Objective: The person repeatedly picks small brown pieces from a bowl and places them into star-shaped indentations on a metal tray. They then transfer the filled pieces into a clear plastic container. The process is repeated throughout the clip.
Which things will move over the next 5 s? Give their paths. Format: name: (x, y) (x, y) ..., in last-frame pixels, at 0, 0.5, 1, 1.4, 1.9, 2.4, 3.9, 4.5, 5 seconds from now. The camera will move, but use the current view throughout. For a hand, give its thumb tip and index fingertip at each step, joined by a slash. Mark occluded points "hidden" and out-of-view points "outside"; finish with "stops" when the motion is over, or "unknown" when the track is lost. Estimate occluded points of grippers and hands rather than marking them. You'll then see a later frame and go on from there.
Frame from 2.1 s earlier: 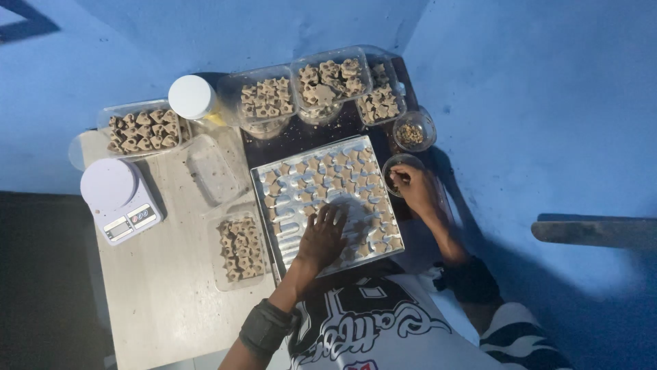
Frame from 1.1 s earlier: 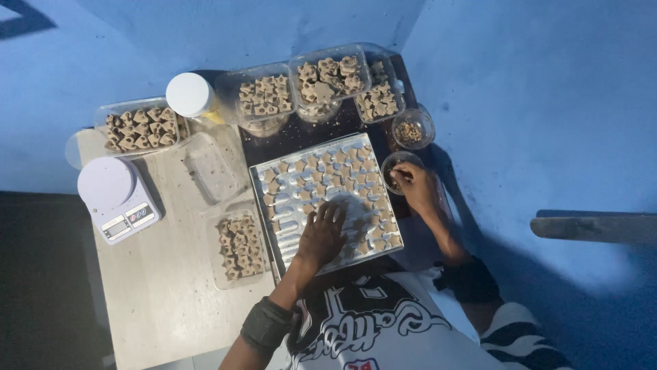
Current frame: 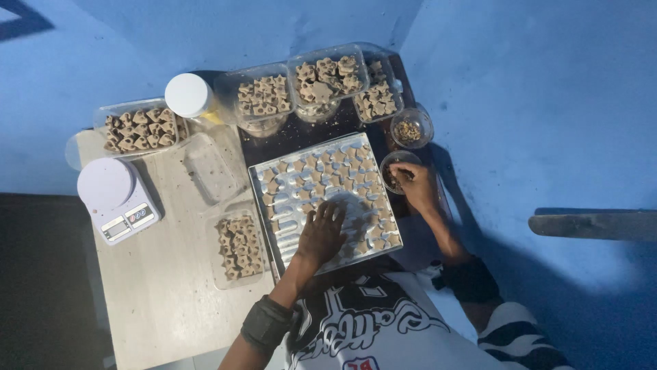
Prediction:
left hand: (345, 236)/(342, 207) (345, 237)/(342, 208) (345, 236)/(341, 206) (343, 235)/(342, 210) (344, 236)/(342, 207) (346, 236)/(343, 207) (349, 223)/(349, 203) (345, 229)/(343, 202) (345, 229)/(343, 205)

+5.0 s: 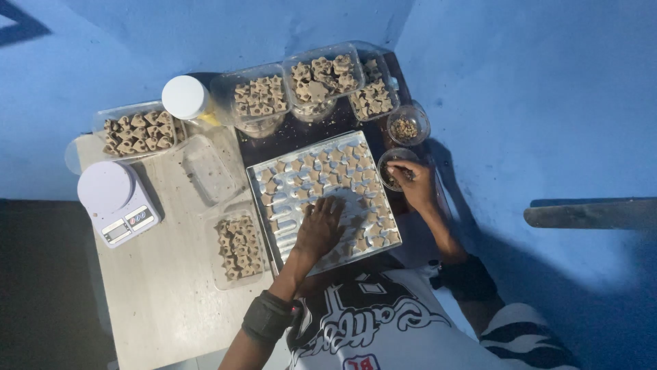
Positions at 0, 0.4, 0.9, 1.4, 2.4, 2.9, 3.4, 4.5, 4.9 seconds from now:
right hand: (391, 168)/(389, 164) (390, 169)/(389, 165) (390, 169)/(388, 164) (393, 166)/(388, 161) (384, 171)/(383, 172) (382, 173)/(379, 171) (381, 171)/(378, 169) (376, 171)/(375, 170) (379, 170)/(380, 175)

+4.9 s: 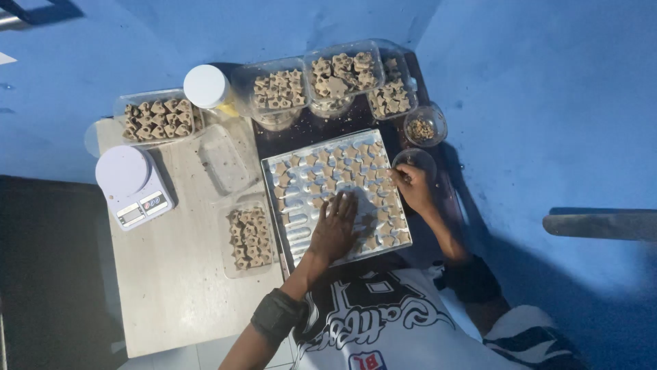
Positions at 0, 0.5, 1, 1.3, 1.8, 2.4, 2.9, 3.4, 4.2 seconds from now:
small brown filling piece: (392, 170) (384, 170) (384, 172) (372, 180) (355, 197) (352, 199) hidden hidden hidden
right hand: (389, 172)/(391, 176) (386, 176)/(384, 171) (382, 178)/(379, 174) (372, 184)/(370, 175) (359, 199)/(353, 192) (354, 203)/(351, 198) stops

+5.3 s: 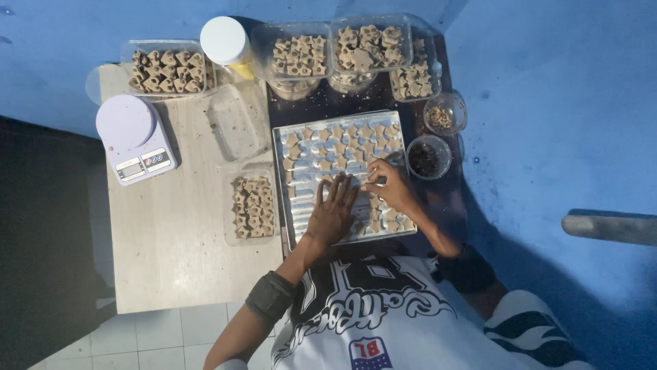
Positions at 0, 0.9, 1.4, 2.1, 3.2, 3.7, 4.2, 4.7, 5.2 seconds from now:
tan star-shaped piece: (364, 186) (357, 183) (343, 185) (293, 193) (239, 188) (231, 187) (227, 185) (228, 187) hidden
left hand: (354, 216)/(355, 185) (346, 217)/(342, 189) (316, 224)/(310, 195) (254, 239)/(237, 215) (246, 254)/(219, 230) (248, 255)/(221, 232) (250, 254)/(224, 231) (251, 252)/(228, 230) (263, 236)/(244, 212)
right hand: (362, 188)/(368, 172) (358, 183)/(357, 171) (347, 186)/(343, 179) (297, 193)/(294, 186) (244, 193)/(241, 189) (233, 190)/(232, 184) (234, 184)/(225, 181) (242, 188)/(234, 190) (289, 156)/(277, 153)

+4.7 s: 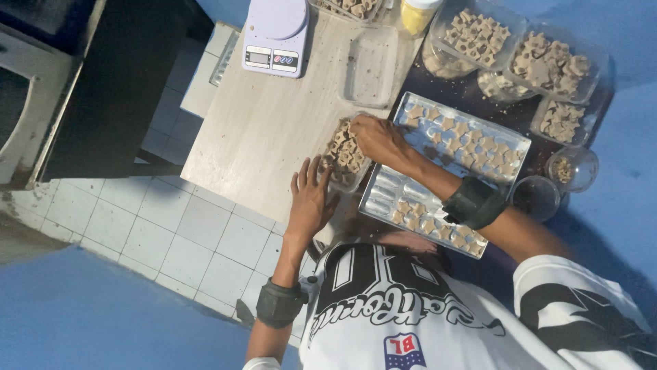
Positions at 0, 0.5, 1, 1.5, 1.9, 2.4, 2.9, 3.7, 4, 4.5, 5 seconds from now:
tan star-shaped piece: (412, 122) (405, 125) (411, 124) (432, 171) (442, 193) (447, 187) hidden hidden hidden hidden hidden
left hand: (337, 197)/(329, 165) (362, 190)/(360, 158) (369, 193)/(368, 165) (389, 197)/(394, 171) (423, 210)/(433, 184) (437, 220)/(452, 197) (434, 218)/(446, 197) (440, 221)/(457, 196) (441, 220)/(456, 197) stops
right hand: (360, 134)/(351, 133) (420, 129)/(409, 120) (421, 134)/(417, 132) (443, 170)/(439, 163) (453, 197)/(454, 194) (464, 193)/(463, 185) (477, 195)/(477, 186) (510, 194)/(513, 188) (513, 192)/(514, 190) (519, 195)/(520, 189) (516, 199)/(517, 195)

